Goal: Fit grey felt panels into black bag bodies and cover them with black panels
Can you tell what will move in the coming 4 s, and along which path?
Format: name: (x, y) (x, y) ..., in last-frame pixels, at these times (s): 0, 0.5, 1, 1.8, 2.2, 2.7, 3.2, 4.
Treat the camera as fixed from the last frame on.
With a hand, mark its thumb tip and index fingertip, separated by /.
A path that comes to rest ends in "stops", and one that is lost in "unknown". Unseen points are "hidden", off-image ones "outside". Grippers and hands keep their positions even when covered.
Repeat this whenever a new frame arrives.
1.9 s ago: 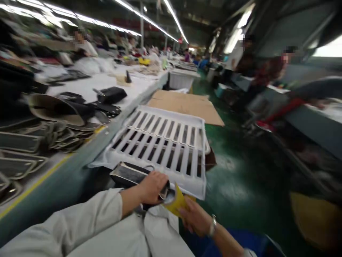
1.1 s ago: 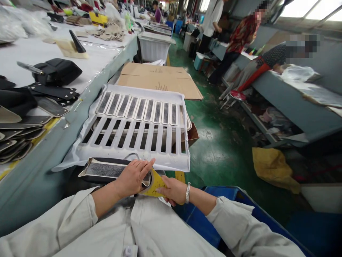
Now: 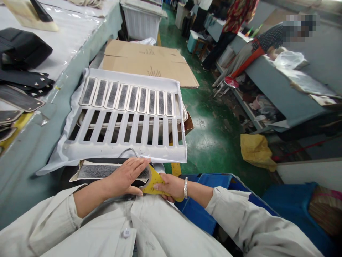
black bag body with grey felt base: (108, 173) (109, 171) (111, 170) (108, 175) (107, 173) (107, 174) (105, 175) (119, 173)
yellow forked scraper tool: (154, 183) (153, 180) (153, 179) (169, 161) (153, 156) (121, 163) (94, 155) (95, 159)
left hand: (141, 193)/(151, 160) (142, 190)/(148, 156) (139, 183)/(146, 152) (140, 181)/(145, 164) (143, 184)/(146, 164) (55, 158)/(84, 153) (52, 158)/(88, 156) (75, 164)/(86, 165)
right hand: (154, 188)/(156, 191) (153, 184)/(155, 186) (149, 184)/(150, 184) (163, 155)/(163, 161) (149, 151)/(152, 158) (118, 160)/(130, 160) (79, 148)/(97, 149) (78, 156)/(95, 154)

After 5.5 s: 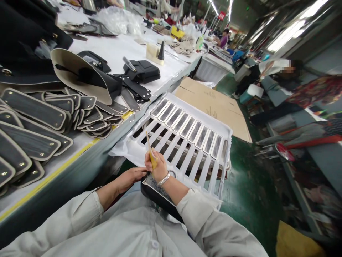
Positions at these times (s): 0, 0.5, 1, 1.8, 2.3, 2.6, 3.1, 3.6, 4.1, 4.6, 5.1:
black bag body with grey felt base: (159, 198) (154, 197) (162, 198) (170, 194) (169, 193) (171, 193) (172, 191) (173, 190) (175, 190) (175, 188) (173, 197)
yellow forked scraper tool: (152, 158) (152, 153) (177, 200) (140, 210) (137, 200) (138, 198) (138, 191) (140, 190) (143, 189) (146, 183) (148, 194)
left hand: (147, 174)/(153, 170) (144, 175)/(151, 169) (139, 198)/(156, 171) (146, 176)/(153, 168) (142, 181)/(152, 166) (139, 167)/(152, 167) (135, 165)/(154, 165) (144, 164)/(154, 168) (143, 165)/(156, 170) (150, 161)/(157, 169) (155, 170)/(157, 171)
right hand: (153, 146)/(148, 161) (152, 145)/(146, 156) (176, 179)/(172, 191) (145, 192)/(138, 201) (138, 191)/(131, 197) (139, 188)/(131, 197) (140, 182)/(131, 190) (144, 182)/(132, 186) (146, 182)/(134, 186) (149, 177)/(137, 181) (150, 183)/(141, 190)

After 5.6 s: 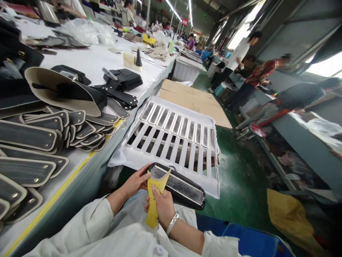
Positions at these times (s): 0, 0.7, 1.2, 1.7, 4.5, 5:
black bag body with grey felt base: (177, 187) (177, 187) (167, 187) (172, 182) hidden (176, 183)
yellow forked scraper tool: (155, 195) (159, 198) (169, 156) (158, 154) hidden hidden
left hand: (150, 173)/(152, 164) (156, 173)/(153, 164) (147, 175)/(148, 167) (149, 174)/(149, 167) (29, 131)/(29, 133) unknown
right hand: (153, 182)/(151, 193) (157, 183)/(154, 194) (159, 152)/(158, 158) (147, 153)/(145, 158) unknown

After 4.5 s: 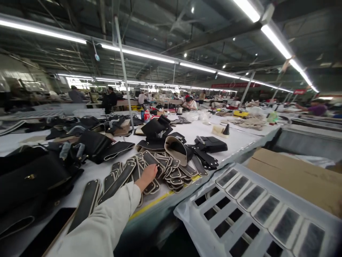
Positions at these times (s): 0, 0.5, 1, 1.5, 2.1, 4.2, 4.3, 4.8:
black cover panel with white tabs: (118, 150) (133, 146) outside outside outside hidden hidden outside
left hand: (159, 166)/(157, 166) (124, 145)/(125, 146) unknown

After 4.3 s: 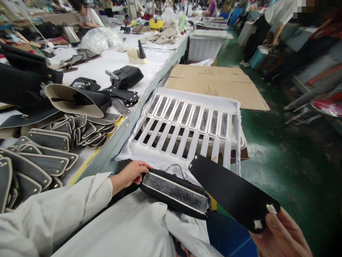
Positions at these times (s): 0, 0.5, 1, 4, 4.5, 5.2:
black bag body with grey felt base: (175, 194) (166, 201) (166, 201) (166, 201) (166, 201) hidden
black cover panel with white tabs: (233, 193) (169, 191) (173, 188) (177, 194) (168, 190) (168, 188)
left hand: (149, 171)/(153, 168) (135, 172)/(140, 180) (144, 175)/(137, 182) unknown
right hand: (265, 213)/(263, 197) (200, 195)/(204, 204) (202, 197)/(204, 202) (209, 205)/(217, 217) (209, 206)/(217, 215) (209, 205)/(217, 210)

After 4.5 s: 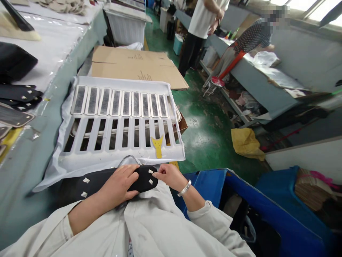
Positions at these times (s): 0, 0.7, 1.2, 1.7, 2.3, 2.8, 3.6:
black cover panel with white tabs: (111, 183) (112, 180) (109, 180) (110, 177) (105, 177) (106, 179) (109, 178)
left hand: (134, 188)/(136, 181) (139, 188)/(149, 176) (137, 190)/(146, 174) (69, 182)/(69, 192) (72, 180)/(68, 189) (74, 180)/(69, 189) (74, 187)/(83, 177)
right hand: (153, 174)/(161, 176) (153, 173)/(160, 173) (159, 167)/(161, 167) (85, 202)/(85, 168) (88, 196)/(86, 170) (88, 194)/(86, 172) (88, 200)/(87, 171)

